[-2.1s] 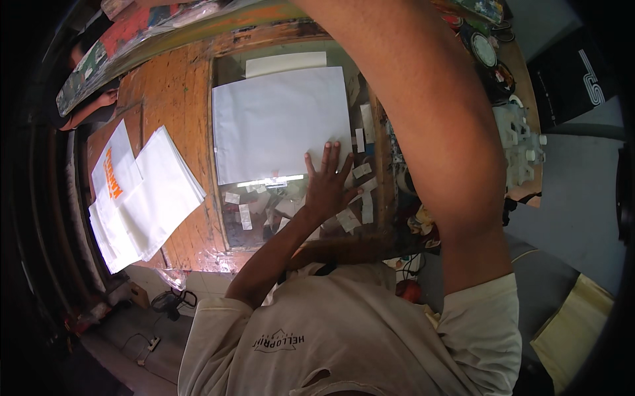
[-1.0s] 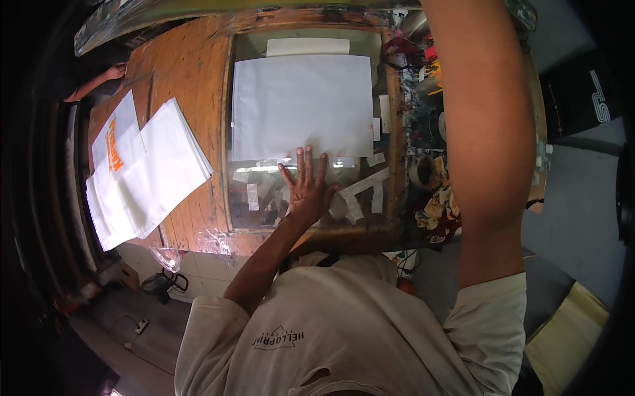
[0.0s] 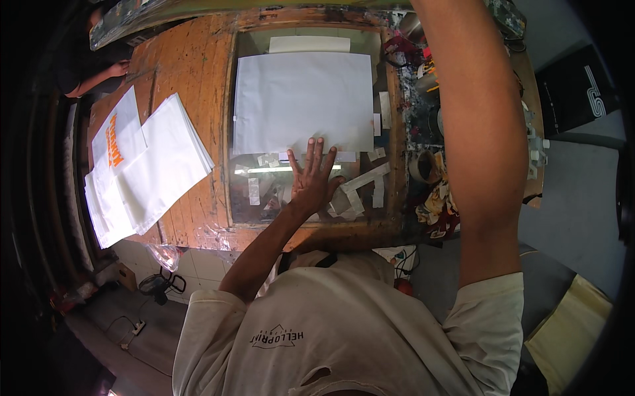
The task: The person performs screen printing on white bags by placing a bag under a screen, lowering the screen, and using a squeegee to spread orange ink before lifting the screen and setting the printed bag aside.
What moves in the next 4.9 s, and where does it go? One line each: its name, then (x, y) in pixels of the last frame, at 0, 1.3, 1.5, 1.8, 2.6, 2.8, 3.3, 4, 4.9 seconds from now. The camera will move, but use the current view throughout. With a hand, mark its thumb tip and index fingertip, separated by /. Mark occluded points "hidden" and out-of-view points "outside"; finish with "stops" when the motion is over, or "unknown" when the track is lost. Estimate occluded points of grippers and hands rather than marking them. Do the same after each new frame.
screen printing frame with orange ink: (268, 4) outside outside (254, 52) (306, 90) (305, 88) (302, 92) (284, 82) outside
wooden squeegee: hidden hidden hidden (233, 21) (303, 127) (305, 75) (325, 22) (288, 145) hidden
white bag: hidden (285, 108) (285, 108) (285, 108) hidden hidden hidden hidden (306, 103)
right hand: outside outside outside (255, 1)/outside (310, 126)/(291, 104) (309, 76)/(291, 52) (324, 27)/(311, 6) (291, 151)/(283, 115) unknown

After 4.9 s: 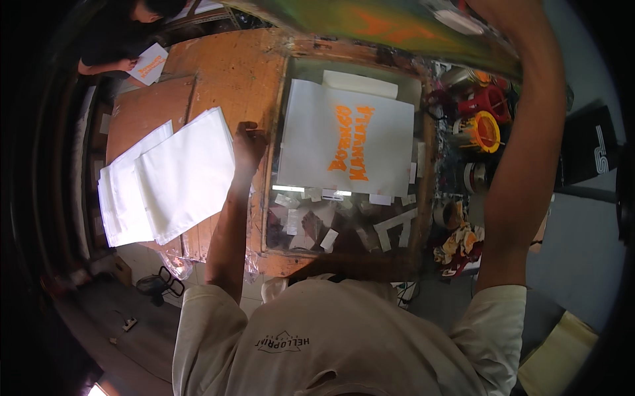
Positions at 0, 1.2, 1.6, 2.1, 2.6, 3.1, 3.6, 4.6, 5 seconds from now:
screen printing frame with orange ink: (397, 25) (364, 34) (361, 34) (346, 25) (395, 50) (428, 62) (427, 59) (424, 78) (388, 88)
wooden squeegee: hidden outside outside outside hidden hidden hidden hidden (362, 36)
white bag: (345, 139) (146, 123) stops
white bag: hidden (192, 174) (190, 175) (190, 174) (325, 132) (342, 140) (347, 141) (347, 144) (356, 154)
left hand: (263, 129)/(262, 130) (251, 177)/(238, 177) (236, 178)/(226, 177) (233, 167)/(229, 170) (363, 172)/(368, 150) (387, 205)/(391, 180) (400, 212)/(400, 184) (369, 223)/(363, 194) (340, 202)/(328, 170)
right hand: outside outside outside outside outside/(414, 9) (438, 5)/(423, 12) (420, 2)/(426, 16) outside/(418, 7) (389, 33)/(402, 41)

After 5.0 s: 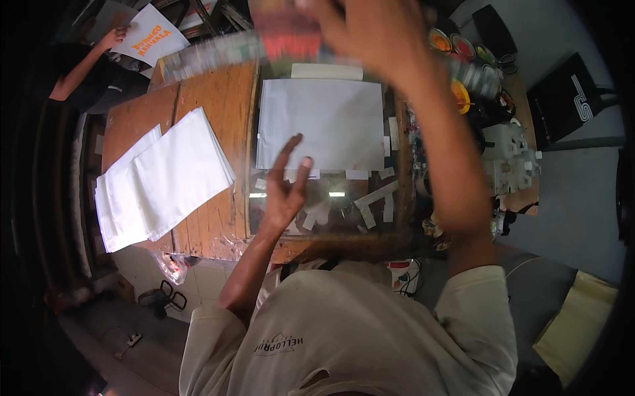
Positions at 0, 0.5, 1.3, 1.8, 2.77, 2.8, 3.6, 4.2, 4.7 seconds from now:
screen printing frame with orange ink: (322, 48) (323, 111) (322, 112) (318, 113) (272, 63) (270, 57) (290, 9) (304, 12) (296, 24)
wooden squeegee: (293, 12) (325, 159) (327, 70) (340, 57) (324, 55) (321, 44) outside outside outside
white bag: (320, 125) hidden hidden hidden (334, 132) (330, 130) (193, 144) stops
left hand: (310, 171)/(297, 144) (286, 189)/(295, 190) (284, 193)/(297, 198) (288, 197)/(295, 203) (281, 114)/(280, 119) (275, 114)/(270, 120) (157, 161)/(142, 161) (255, 189)/(240, 186) (234, 183)/(225, 184)
right hand: (311, 3)/(329, 10) (327, 161)/(316, 136) (327, 73)/(317, 54) (346, 64)/(331, 44) (330, 54)/(340, 16) (331, 42)/(341, 8) outside outside outside

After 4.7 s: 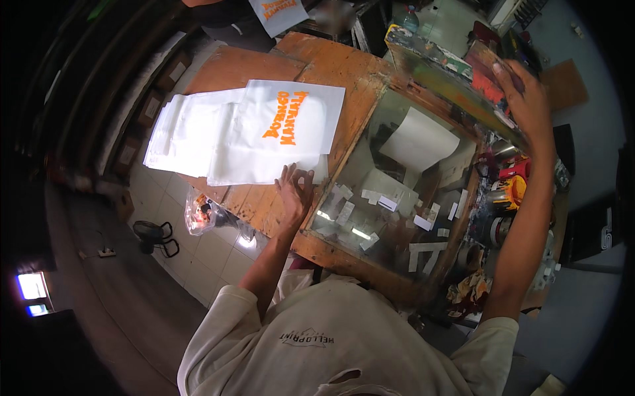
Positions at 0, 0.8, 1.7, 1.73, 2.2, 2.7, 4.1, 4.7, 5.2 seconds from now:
screen printing frame with orange ink: (456, 87) (458, 85) (455, 79) (456, 80) (470, 83) (500, 111) (484, 105) (469, 136) (417, 162)
wooden squeegee: (493, 65) (493, 61) (492, 61) (492, 61) hidden hidden hidden (472, 100) (403, 201)
white bag: hidden (276, 167) (277, 139) (277, 139) (378, 150) (408, 167) (409, 168) (426, 170) hidden
left hand: (314, 176)/(304, 173) (313, 172)/(302, 170) (299, 159)/(295, 157) (301, 157)/(296, 154) (404, 189)/(406, 167) (422, 224)/(429, 203) (415, 236)/(418, 208) (405, 206)/(403, 185) (359, 208)/(365, 214)
right hand: (496, 65)/(502, 64) (498, 60)/(501, 59) (498, 62)/(502, 62) (498, 61)/(502, 61) (502, 57)/(505, 77) (515, 77)/(505, 76) (504, 64)/(501, 77) (471, 110)/(479, 99) (404, 206)/(406, 182)

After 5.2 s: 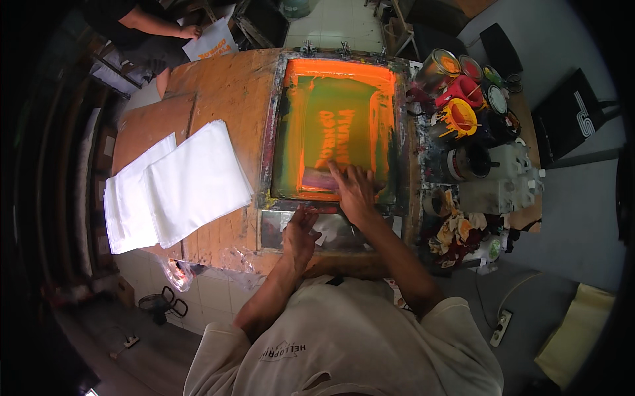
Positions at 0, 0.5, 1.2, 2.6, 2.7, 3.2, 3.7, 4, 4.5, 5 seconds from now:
screen printing frame with orange ink: (337, 134) (337, 132) (333, 131) (332, 19) (310, 18) (343, 31) (343, 39) (328, 43) (319, 33) (325, 25)
wooden squeegee: (337, 181) (337, 128) (334, 76) hidden hidden outside outside outside outside outside
white bag: hidden hidden hidden (321, 134) (285, 128) (150, 139) stops
stack of white bags: (198, 183) (198, 183) (198, 183) (198, 183) (198, 183) (208, 183) (203, 184) (206, 184) (123, 197) (108, 175)
left hand: (298, 207)/(309, 209) (300, 208)/(310, 214) (303, 216)/(307, 220) (263, 139)/(260, 146) (225, 139)/(221, 144) (173, 210)/(156, 213) (163, 201)/(167, 206) (173, 206)/(166, 206) (115, 178)/(115, 176) (92, 168)/(91, 148)
right hand: (341, 185)/(330, 162) (340, 130)/(328, 108) (343, 80)/(329, 65) outside outside outside outside outside outside outside

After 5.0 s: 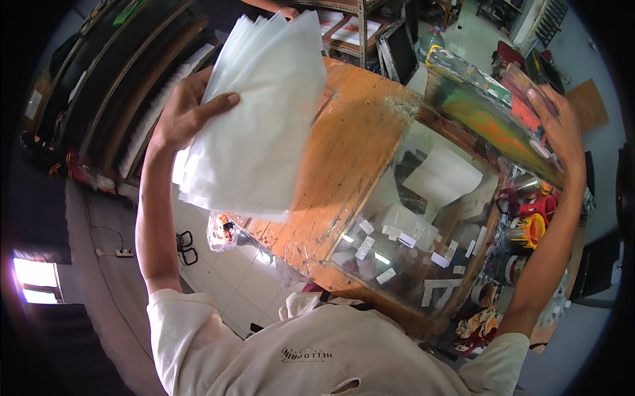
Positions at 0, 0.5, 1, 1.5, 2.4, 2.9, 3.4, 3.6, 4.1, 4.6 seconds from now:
screen printing frame with orange ink: (491, 114) (492, 117) (501, 117) (493, 121) (493, 116) (490, 116) (516, 147) (515, 148) (519, 156) (519, 153)
stack of white bags: (258, 119) (280, 157) stops
white bag: hidden (400, 203) (412, 210) (406, 208) (361, 166) (345, 164) (440, 196) (443, 203) (442, 205) hidden
left hand: (242, 99)/(243, 79) (231, 150)/(220, 138) (387, 189)/(384, 181) (452, 234)/(447, 220) (313, 154)/(322, 138) (356, 197)/(349, 173) (437, 239)/(443, 215) (436, 251)/(444, 229) (441, 272)/(452, 249) unknown
right hand: (532, 91)/(534, 96) (536, 94)/(537, 97) (529, 86)/(535, 95) (529, 93)/(536, 97) (535, 91)/(538, 95) (531, 90)/(537, 92) (532, 110)/(528, 118) (535, 118)/(530, 117) stops

